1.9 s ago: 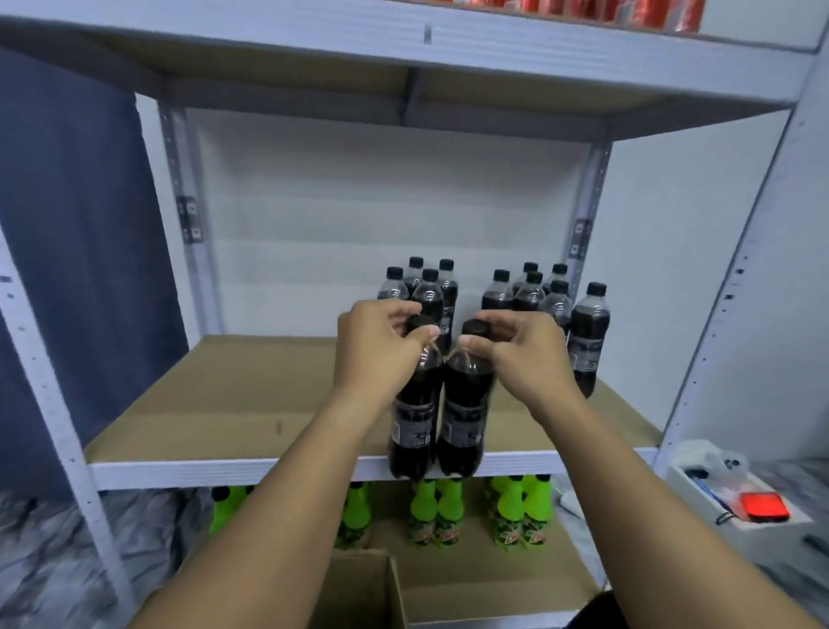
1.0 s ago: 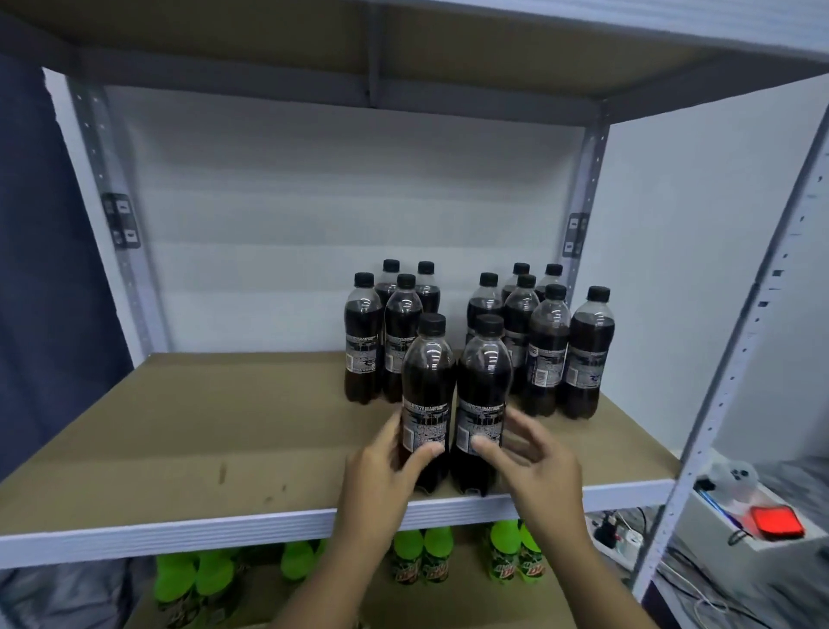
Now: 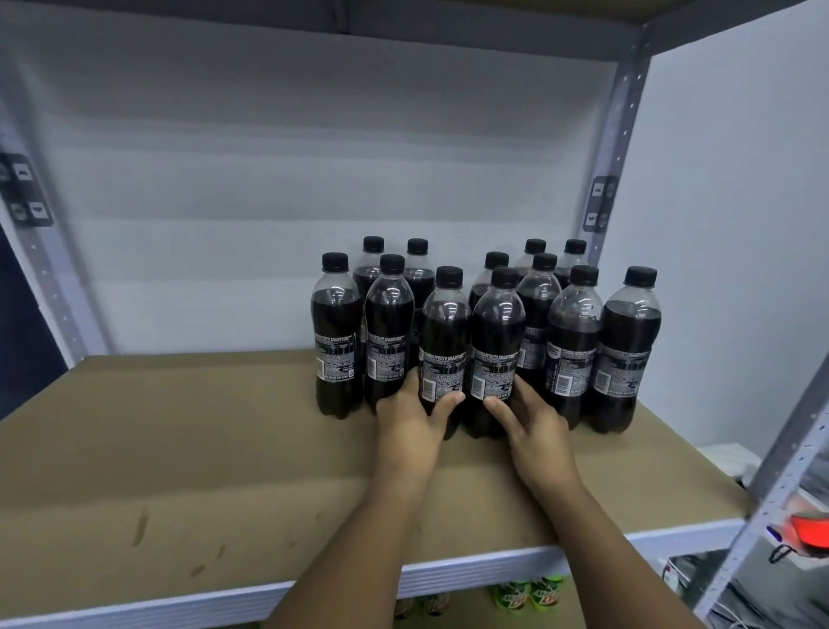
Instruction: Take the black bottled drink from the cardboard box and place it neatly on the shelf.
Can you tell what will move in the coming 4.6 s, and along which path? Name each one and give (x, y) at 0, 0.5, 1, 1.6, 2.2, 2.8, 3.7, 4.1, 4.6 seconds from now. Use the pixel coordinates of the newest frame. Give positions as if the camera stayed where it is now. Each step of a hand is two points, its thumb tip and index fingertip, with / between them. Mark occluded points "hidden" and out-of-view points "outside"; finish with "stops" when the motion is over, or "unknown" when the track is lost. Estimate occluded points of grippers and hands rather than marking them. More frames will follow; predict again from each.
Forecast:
black drink bottle: hidden hidden hidden outside outside outside (358, 455) (358, 440) (355, 392)
black drink bottle: hidden hidden hidden outside outside outside (436, 475) (436, 450) (418, 395)
left hand: (464, 388)/(430, 372) (377, 527)/(367, 510) outside outside outside (258, 602)/(240, 557) (384, 347)/(359, 312) (367, 533)/(342, 453) (371, 461)/(348, 414)
right hand: (489, 401)/(499, 371) (452, 491)/(476, 462) outside outside outside outside (416, 365)/(440, 335) (422, 547)/(458, 473) (404, 464)/(440, 415)

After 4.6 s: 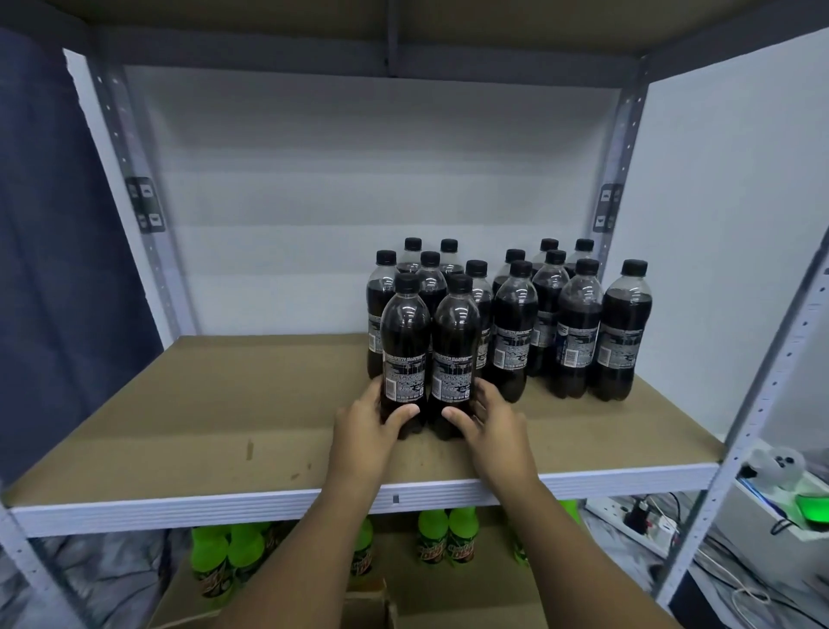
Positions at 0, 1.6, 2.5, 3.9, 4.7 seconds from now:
black drink bottle: hidden outside outside (542, 386) (537, 372)
black drink bottle: hidden outside outside (625, 389) (606, 374)
left hand: (418, 405)/(399, 372) outside outside (576, 302)/(547, 282) (555, 391)/(512, 342)
right hand: (442, 409)/(469, 377) outside outside (608, 309)/(597, 292) (579, 385)/(605, 342)

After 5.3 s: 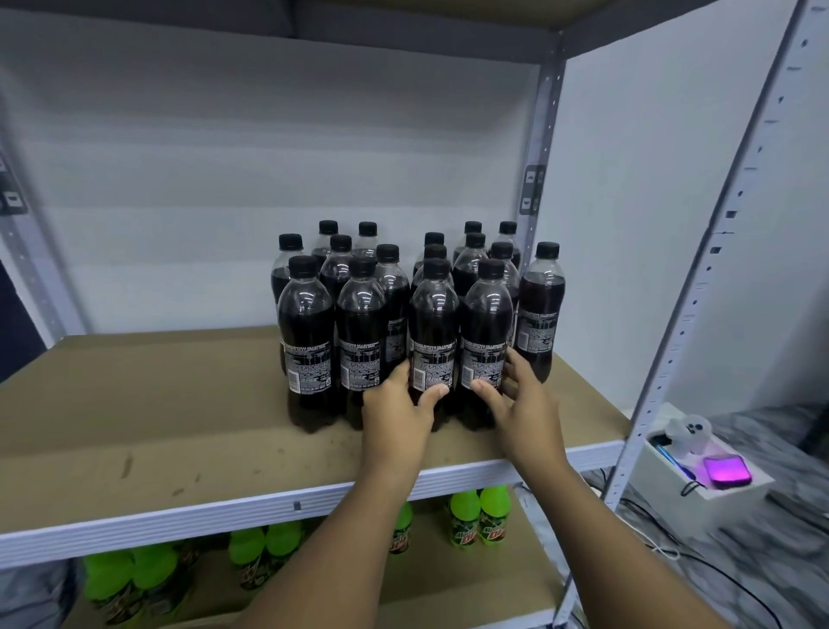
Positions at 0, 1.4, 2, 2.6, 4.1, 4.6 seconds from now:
black drink bottle: (484, 344) hidden hidden (460, 361) stops
black drink bottle: hidden outside outside outside (120, 380) (80, 312)
black drink bottle: hidden outside outside outside (173, 372) (133, 306)
left hand: (449, 383)/(423, 360) outside outside outside (121, 412)/(103, 371) (90, 332)/(75, 317)
right hand: (475, 380)/(503, 342) outside outside outside (141, 423)/(179, 375) (112, 346)/(138, 312)

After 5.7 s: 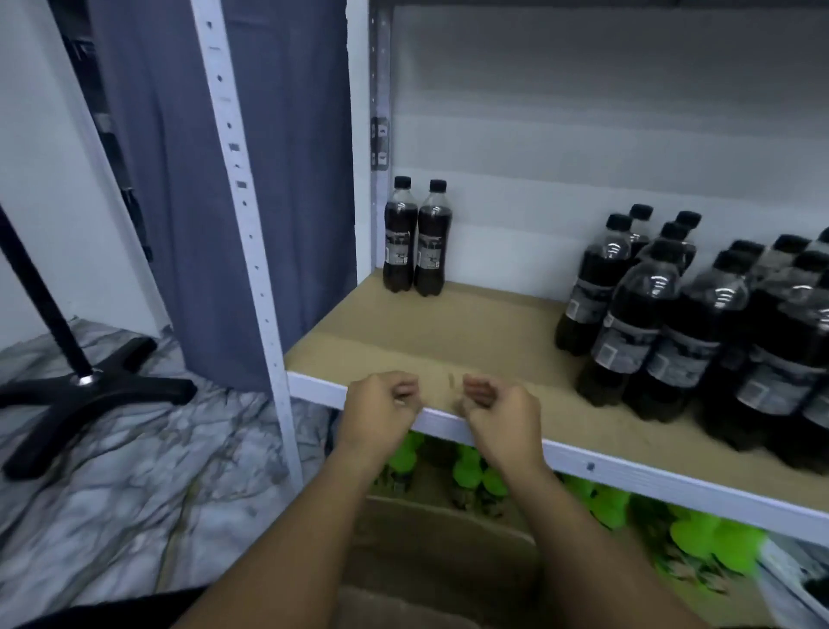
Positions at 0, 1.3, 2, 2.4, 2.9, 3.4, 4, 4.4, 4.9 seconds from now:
black drink bottle: hidden outside (424, 504) (454, 353) (463, 329) (456, 327) (417, 274) (412, 259) (411, 249)
black drink bottle: hidden outside (480, 545) (520, 370) (520, 335) (515, 330) (459, 275) (451, 263) (450, 251)
left hand: (422, 398)/(416, 382) outside (435, 484)/(442, 449) (487, 277)/(487, 254) (495, 252)/(483, 222) (462, 369)/(449, 322) (423, 300)/(421, 279) (420, 286)/(418, 264) (417, 375)/(406, 353)
right hand: (460, 399)/(465, 383) outside (496, 522)/(484, 476) (546, 307)/(531, 270) (541, 268)/(535, 235) (486, 379)/(513, 332) (441, 310)/(456, 280) (434, 296)/(448, 270) (459, 378)/(476, 344)

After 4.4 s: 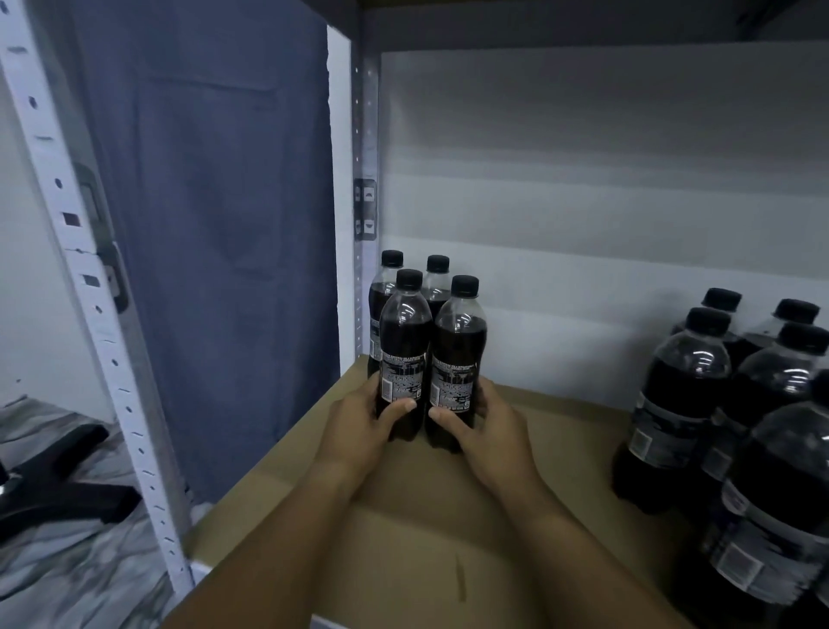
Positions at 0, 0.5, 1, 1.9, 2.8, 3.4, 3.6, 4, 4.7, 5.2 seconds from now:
black drink bottle: (404, 355) (404, 337) stops
black drink bottle: hidden hidden hidden outside outside (544, 588) (539, 553) (529, 540) (365, 407) (347, 381)
black drink bottle: hidden hidden hidden outside outside (680, 617) (662, 587) (651, 578) (434, 410) (406, 386)
left hand: (413, 401)/(411, 369) (404, 570)/(390, 522) outside outside outside (559, 423)/(567, 372) (554, 406)/(563, 356) outside/(495, 468) (374, 474)/(355, 404) (344, 459)/(317, 417)
right hand: (433, 415)/(453, 375) (473, 567)/(497, 498) outside outside outside (690, 483)/(654, 390) (674, 457)/(642, 374) outside/(661, 577) (414, 481)/(442, 428) (396, 487)/(433, 432)

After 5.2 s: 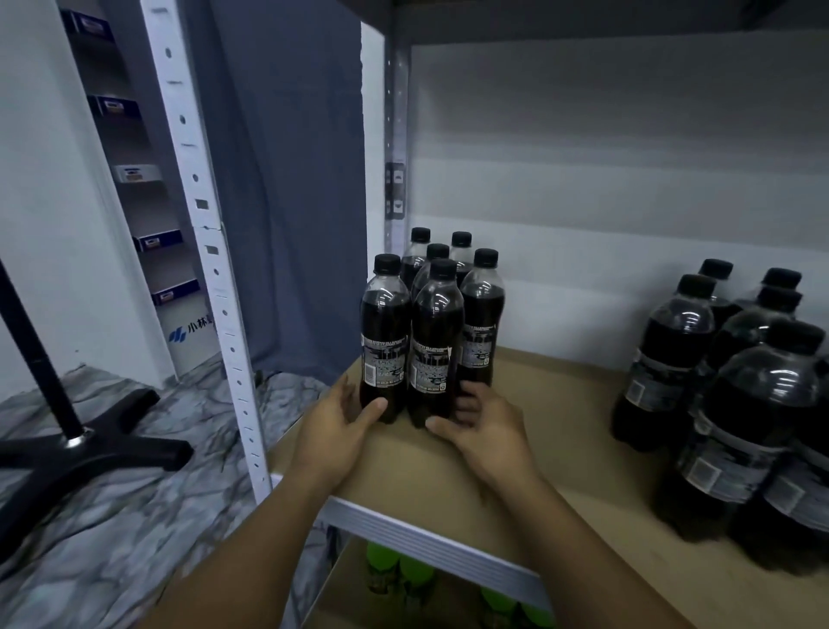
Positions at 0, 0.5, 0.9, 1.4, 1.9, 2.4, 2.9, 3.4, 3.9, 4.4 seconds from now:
black drink bottle: hidden hidden outside outside outside outside (589, 527) (588, 454) (554, 409) (540, 335)
black drink bottle: hidden hidden outside outside outside outside (784, 611) (736, 499) (639, 428) (596, 343)
left hand: (385, 401)/(360, 370) (409, 522)/(398, 491) outside outside outside outside (596, 377)/(606, 334) (604, 361)/(597, 311) (552, 477)/(533, 426) (539, 379)/(526, 354)
right hand: (428, 424)/(457, 383) (525, 581)/(537, 524) outside outside outside outside (726, 428)/(677, 348) (698, 407)/(695, 325) (597, 488)/(648, 424) (568, 394)/(607, 356)

